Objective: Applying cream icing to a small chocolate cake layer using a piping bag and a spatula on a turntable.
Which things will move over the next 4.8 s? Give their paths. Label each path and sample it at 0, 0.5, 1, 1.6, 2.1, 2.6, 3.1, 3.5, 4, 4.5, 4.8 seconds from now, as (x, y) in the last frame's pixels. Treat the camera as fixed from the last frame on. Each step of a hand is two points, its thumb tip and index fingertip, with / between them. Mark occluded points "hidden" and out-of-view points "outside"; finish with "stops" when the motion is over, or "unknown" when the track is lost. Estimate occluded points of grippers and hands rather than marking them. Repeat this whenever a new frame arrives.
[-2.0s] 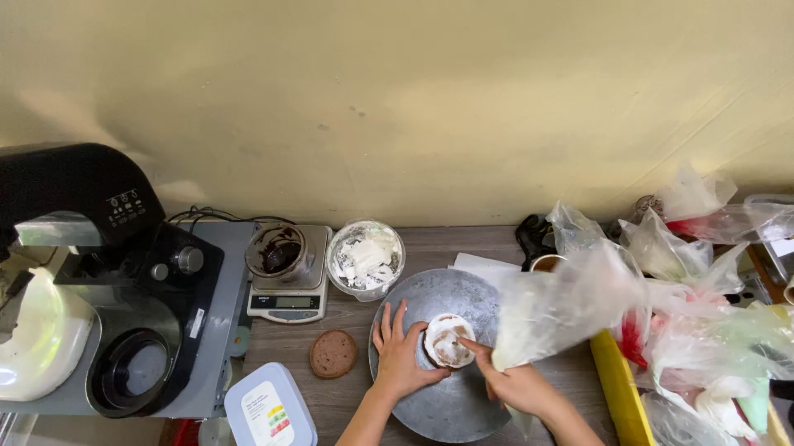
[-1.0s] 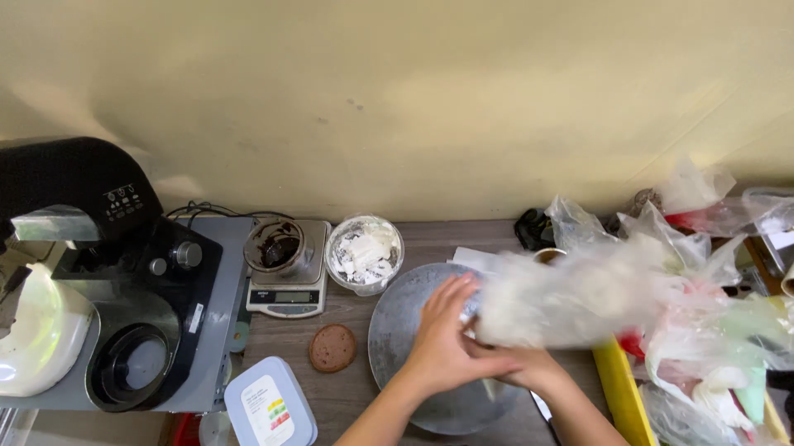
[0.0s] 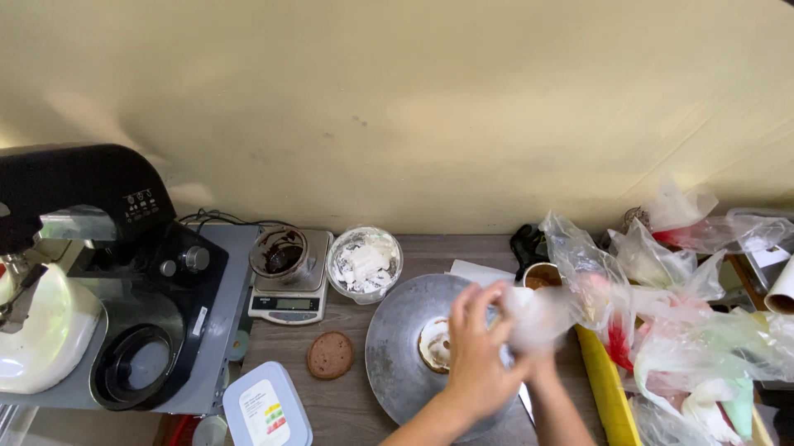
clear piping bag with white cream: (527, 325) (533, 355) (508, 376) (498, 388) (511, 382) (507, 383) (507, 389) (516, 312) stops
left hand: (526, 351)/(508, 304) (468, 372)/(462, 353) (488, 397)/(484, 354) (477, 403)/(486, 390) (451, 391)/(463, 391) (475, 400)/(475, 380) (486, 409)/(483, 389) (400, 431)/(390, 423) (403, 430)/(416, 412) (369, 396)/(379, 410) (350, 387)/(357, 391)
right hand: (521, 287)/(511, 285) (572, 317)/(536, 335) (528, 375)/(493, 336) (490, 367)/(463, 348) (524, 353)/(498, 369) (509, 357)/(471, 356) (522, 366)/(490, 361) (501, 299)/(493, 312) (495, 298)/(489, 312) (498, 300)/(494, 315) (496, 296)/(491, 305)

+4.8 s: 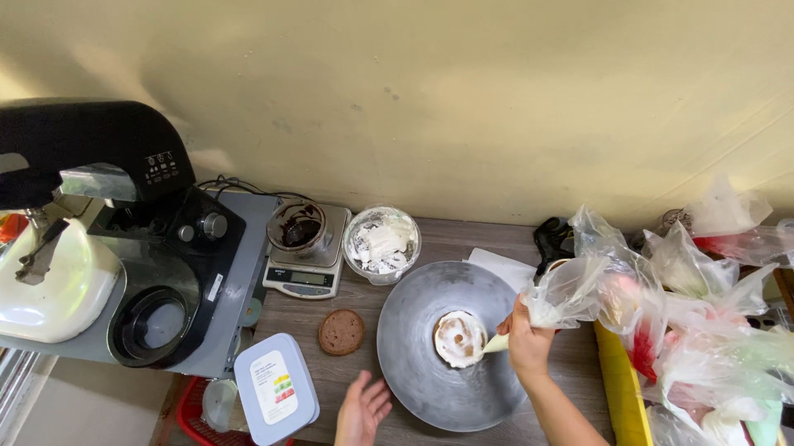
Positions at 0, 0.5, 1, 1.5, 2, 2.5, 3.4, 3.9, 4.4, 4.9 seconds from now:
clear piping bag with white cream: (537, 312) (533, 301) (526, 285) (496, 262) (495, 295) (503, 273) (501, 297) (499, 293) (480, 299) (534, 283)
left hand: (361, 372)/(367, 376) (368, 366)/(379, 383) (376, 375)/(395, 386) (377, 376)/(397, 386) (365, 369)/(385, 371) (371, 374)/(387, 380) (372, 371)/(388, 375) (375, 368)/(390, 374) (370, 372)/(382, 376) (378, 372)/(378, 373)
right hand: (520, 297)/(514, 306) (514, 291)/(509, 302) (506, 277)/(502, 284) (475, 263)/(476, 253) (474, 298)/(471, 296) (484, 272)/(484, 263) (477, 291)/(472, 296) (474, 290)/(473, 275) (461, 300)/(456, 290) (506, 282)/(504, 280)

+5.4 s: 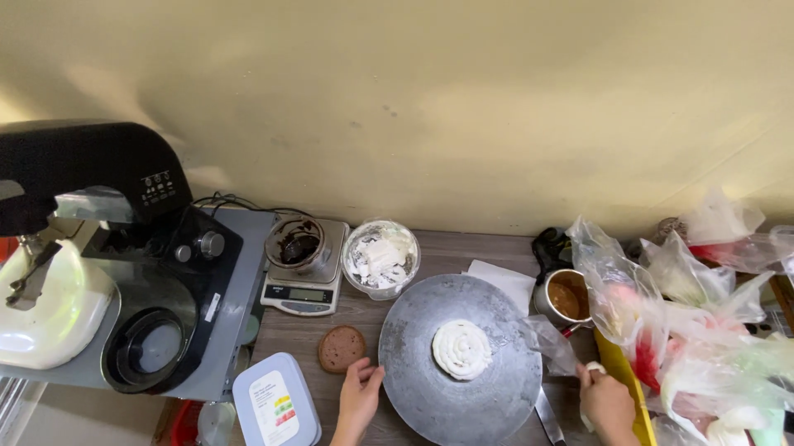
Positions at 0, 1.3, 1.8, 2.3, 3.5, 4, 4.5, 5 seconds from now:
metal icing spatula with wooden handle: (548, 419) (508, 395) (495, 396) (499, 395) (496, 403) (495, 407) (513, 368) (527, 362)
left hand: (380, 370)/(369, 361) (407, 415)/(405, 411) (416, 432)/(412, 428) (405, 410)/(400, 412) (404, 430)/(404, 431) (390, 400)/(388, 391) (366, 361)/(345, 362) (357, 343)/(340, 333)
right hand: (578, 366)/(587, 378) outside/(532, 421) outside/(520, 427) (529, 445)/(521, 419) outside/(515, 428) outside/(515, 433) (516, 414)/(524, 390) (519, 408)/(526, 386)

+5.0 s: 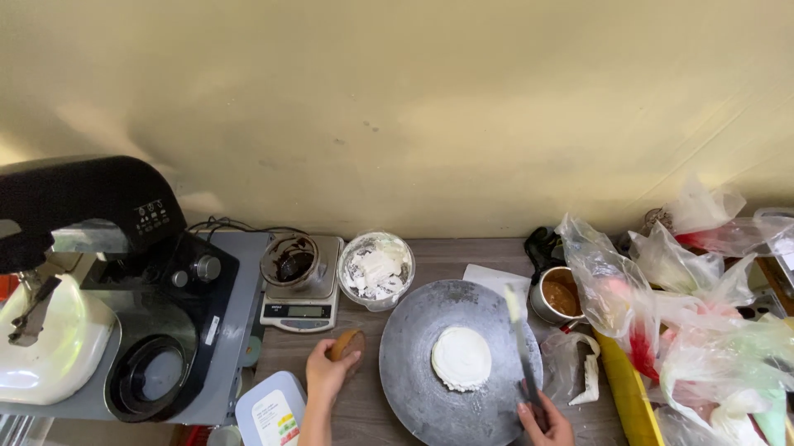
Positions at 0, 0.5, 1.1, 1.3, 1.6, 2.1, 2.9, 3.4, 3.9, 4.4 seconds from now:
round chocolate cake layer: (345, 346) (461, 387) (467, 378) (470, 379) (470, 381) (470, 385) (449, 330) (464, 345) (459, 348) (459, 350)
metal icing spatula with wooden handle: (525, 359) (497, 335) (514, 335) (518, 336) (518, 335) (506, 332) (535, 336) (543, 334) (510, 319) (497, 313)
left hand: (356, 354)/(338, 345) (445, 408)/(455, 400) (453, 380)/(447, 363) (455, 382)/(453, 364) (456, 384)/(453, 365) (454, 387)/(452, 366) (440, 353)/(439, 331) (450, 372)/(462, 359) (442, 366)/(448, 348) (446, 368)/(452, 357)
right hand: (522, 407)/(528, 384) (494, 369)/(485, 382) (487, 374)/(486, 367) (492, 375)/(487, 370) (493, 377)/(487, 372) (488, 375)/(485, 375) (516, 352)/(500, 356) (517, 360)/(505, 358) (485, 356)/(488, 350) (477, 356)/(494, 358)

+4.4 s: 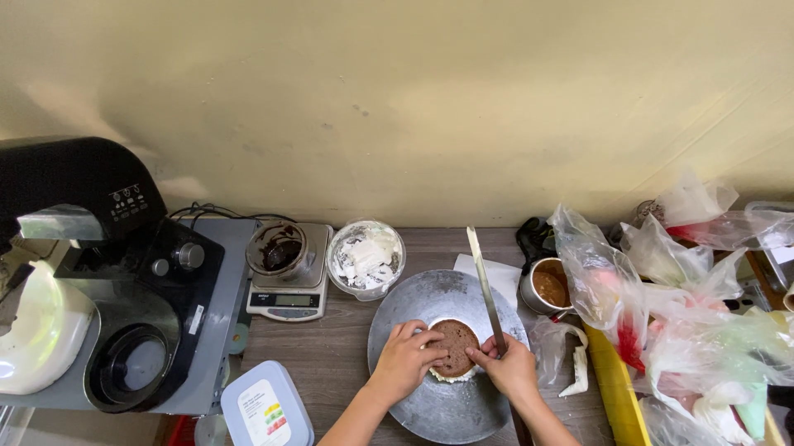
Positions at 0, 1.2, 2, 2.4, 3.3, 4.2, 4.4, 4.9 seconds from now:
metal icing spatula with wooden handle: (491, 310) (474, 305) (439, 328) (443, 324) (426, 329) (427, 340) (449, 340) (515, 358)
left hand: (440, 365)/(445, 354) (394, 390)/(418, 394) (392, 396)/(418, 403) (364, 387)/(386, 381) (377, 394)/(410, 396) (374, 392)/(402, 389) (361, 381)/(387, 379) (370, 390)/(398, 395)
right hand: (470, 353)/(487, 355) (449, 347)/(451, 333) (435, 367)/(436, 348) (444, 375)/(446, 360) (440, 380)/(444, 368) (441, 389)/(446, 376) (470, 389)/(470, 372) (552, 392)/(550, 370)

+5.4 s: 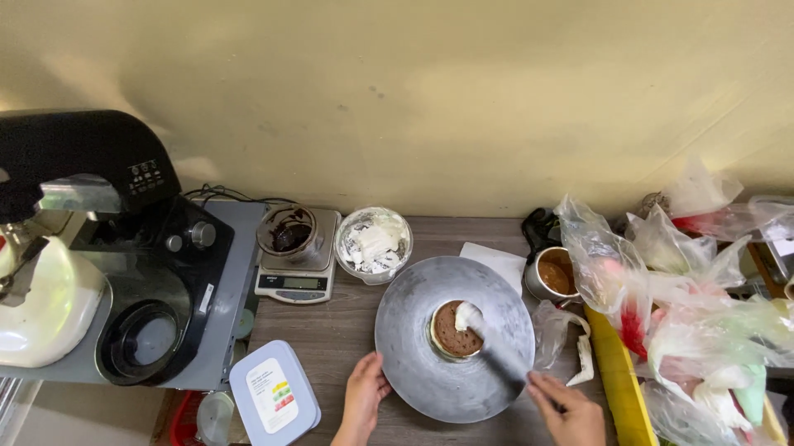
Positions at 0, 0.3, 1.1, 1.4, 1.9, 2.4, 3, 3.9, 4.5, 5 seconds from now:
metal icing spatula with wooden handle: (506, 365) (522, 354) (507, 367) (504, 378) (491, 391) (495, 364) (488, 380) (496, 394) (512, 369) (503, 367)
left hand: (375, 357)/(381, 354) (417, 413)/(421, 414) (381, 375)/(382, 373) (387, 372)/(384, 373) (377, 361)/(383, 362) (376, 359)/(388, 362) (366, 378)/(412, 406) (367, 378)/(407, 393) (381, 385)/(424, 412) (346, 359)/(374, 360)
right hand: (534, 391)/(537, 373) (540, 390)/(545, 372) (524, 402)/(530, 382) (527, 412)/(529, 392) (526, 418)/(530, 394) (512, 397)/(522, 375) (505, 419)/(512, 398) (520, 424)/(518, 432) (540, 405)/(539, 379) (523, 412)/(520, 384)

